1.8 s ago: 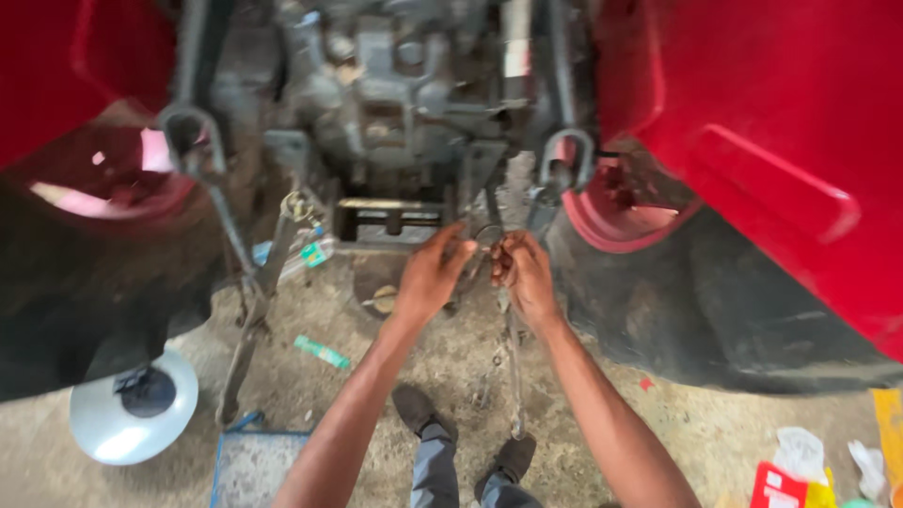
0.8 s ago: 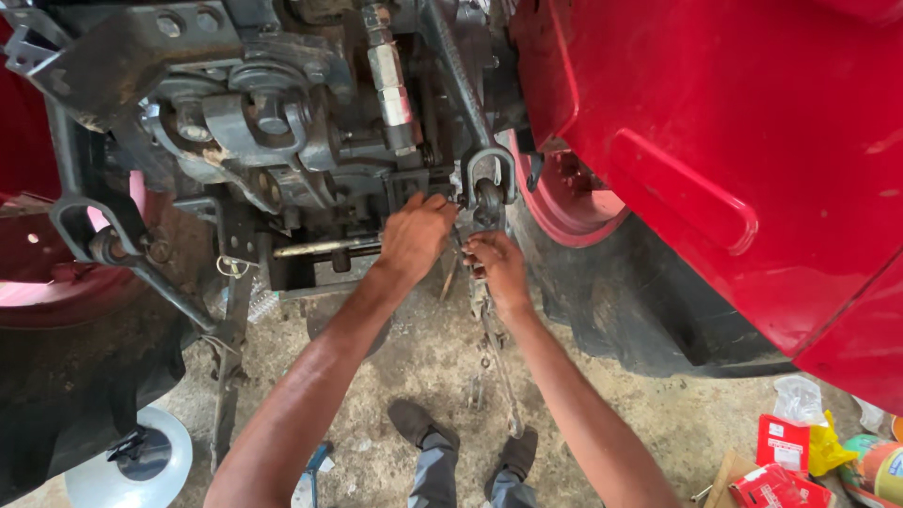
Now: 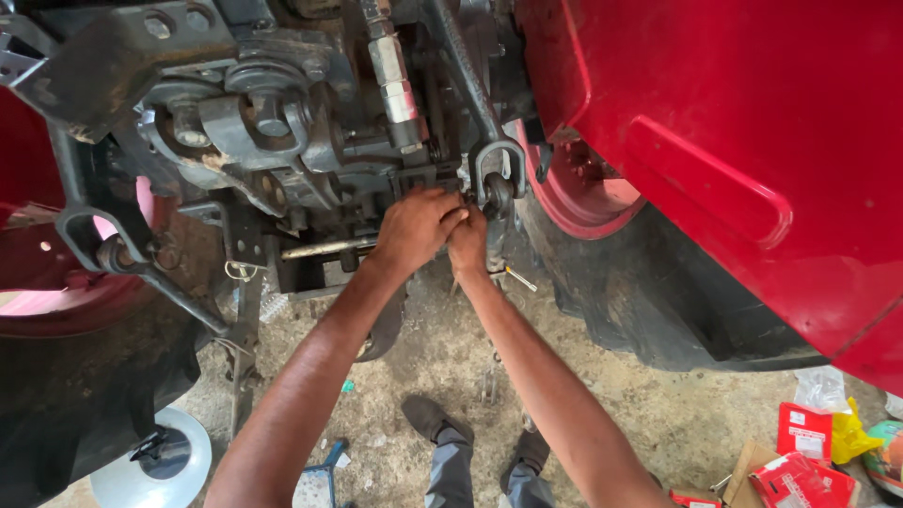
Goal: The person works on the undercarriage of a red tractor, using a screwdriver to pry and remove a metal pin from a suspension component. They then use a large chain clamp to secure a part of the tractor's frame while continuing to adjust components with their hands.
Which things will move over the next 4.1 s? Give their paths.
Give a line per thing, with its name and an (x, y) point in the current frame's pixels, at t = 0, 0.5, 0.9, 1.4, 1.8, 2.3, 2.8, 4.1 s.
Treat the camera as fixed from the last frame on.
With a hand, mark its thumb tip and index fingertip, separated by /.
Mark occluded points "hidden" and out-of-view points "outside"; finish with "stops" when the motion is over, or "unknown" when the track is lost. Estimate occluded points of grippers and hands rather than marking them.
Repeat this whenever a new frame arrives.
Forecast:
metal linch pin with ring: (463, 216) (461, 196) (459, 206) (456, 204) (454, 206) (449, 202) (451, 205) hidden
left hand: (463, 214)/(456, 209) (447, 180)/(449, 166) (434, 186)/(438, 170) (433, 185)/(436, 171) (433, 186)/(437, 171) (432, 185)/(435, 171) (435, 187)/(436, 173) (446, 196)/(448, 180)
right hand: (455, 207)/(445, 204) (463, 186)/(448, 192) (450, 192)/(436, 196) (459, 188)/(442, 199) (456, 188)/(441, 187) (453, 185)/(439, 184) (456, 185)/(442, 184) (507, 290)/(500, 293)

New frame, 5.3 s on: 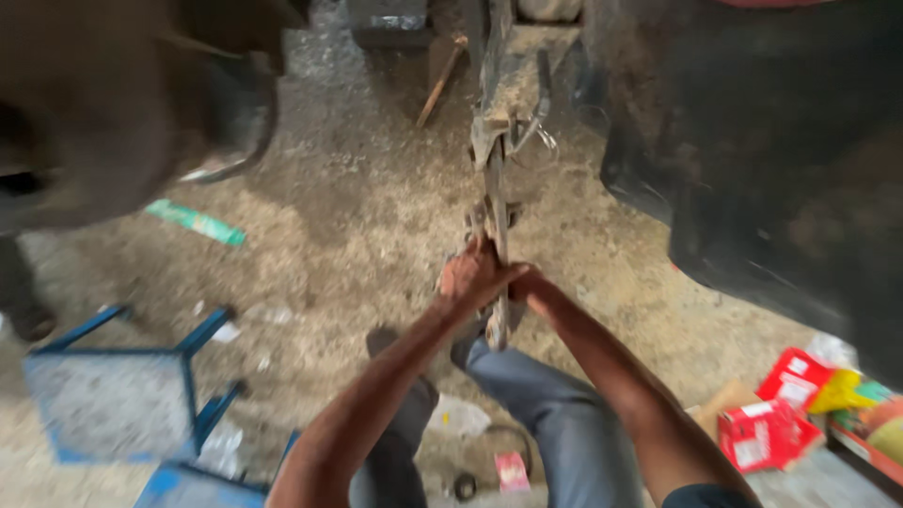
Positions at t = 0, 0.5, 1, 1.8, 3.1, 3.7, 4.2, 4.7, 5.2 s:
stabilizer chain with turnbuckle: (511, 226) (512, 238) (551, 228) (559, 186) (541, 191) (562, 159) (583, 153) (596, 143) (589, 155)
steel lower link arm: (498, 226) (502, 220) (471, 227) (489, 216) (490, 224) (498, 201) (514, 220) stops
left hand: (524, 268)/(489, 238) (510, 283)/(488, 263) (477, 284)/(460, 262) (493, 274)/(473, 260) (493, 279)/(471, 247) (503, 263)/(485, 235) (468, 228)/(465, 206) outside (587, 21)/outside
right hand: (494, 277)/(494, 273) (492, 276)/(493, 271) (587, 228)/(587, 228) (573, 178)/(596, 176) (580, 138)/(584, 114) (618, 43)/(628, 4) (624, 9)/outside (616, 14)/outside (595, 36)/(609, 12)

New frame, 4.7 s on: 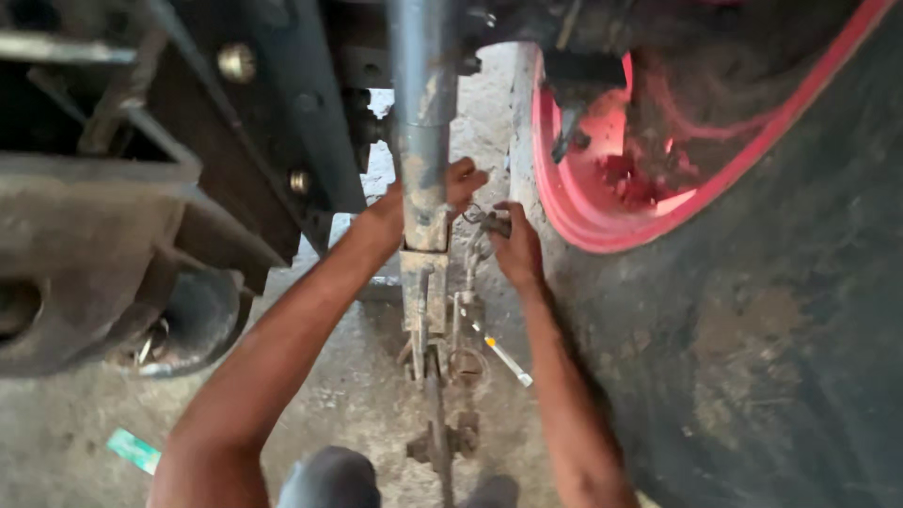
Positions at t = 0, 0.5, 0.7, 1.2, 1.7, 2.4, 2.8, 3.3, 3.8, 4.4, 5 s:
stabilizer chain with turnbuckle: (468, 313) (462, 345) (435, 378) (433, 364) (450, 339) (444, 370) (442, 376) (440, 345) (448, 335) (457, 304) (460, 309)
left hand: (465, 207)/(473, 178) (467, 238)/(480, 212) (464, 242)/(479, 217) (465, 229)/(481, 202) (468, 224)/(484, 197) (466, 233)/(475, 201) (462, 204)/(484, 190) (471, 219)/(480, 196) (477, 207)/(478, 189) (476, 207)/(471, 192) (472, 212)/(461, 208)
right hand: (489, 232)/(494, 208) (477, 248)/(483, 230) (473, 288)/(474, 280) (502, 382)/(505, 376) (482, 310)/(481, 305) (450, 303)/(449, 312) (425, 328)/(431, 333) (472, 423)/(478, 433) (504, 222)/(503, 218) (508, 208)/(501, 211) (512, 205)/(500, 215)

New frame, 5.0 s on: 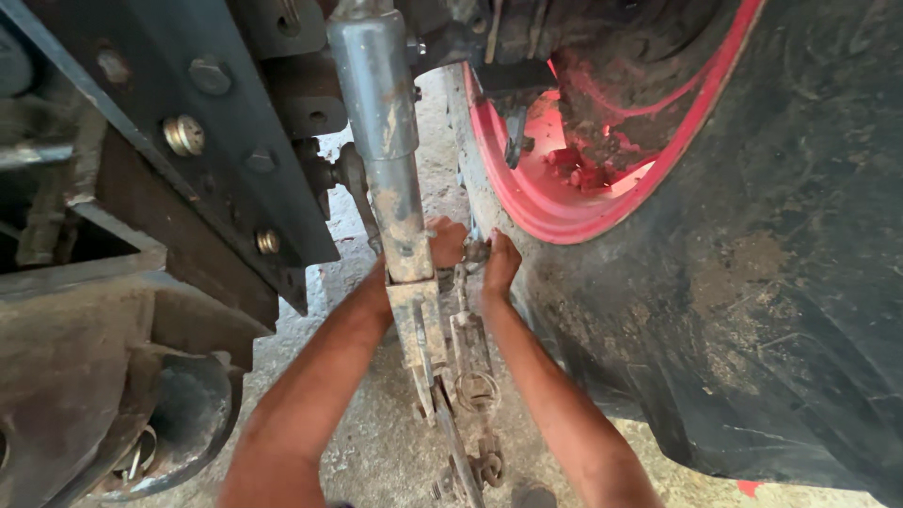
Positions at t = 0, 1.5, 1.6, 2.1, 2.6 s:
stabilizer chain with turnbuckle: (471, 347) (483, 361) (483, 362) (490, 387) (472, 399)
left hand: (464, 251)/(453, 249) (449, 259)/(449, 261) (449, 256)/(450, 258) (458, 268)/(457, 269) (458, 261)/(455, 260)
right hand: (498, 233)/(489, 245) (511, 225)/(502, 242) (509, 225)/(501, 241) (507, 224)/(508, 237) (478, 232)/(476, 255)

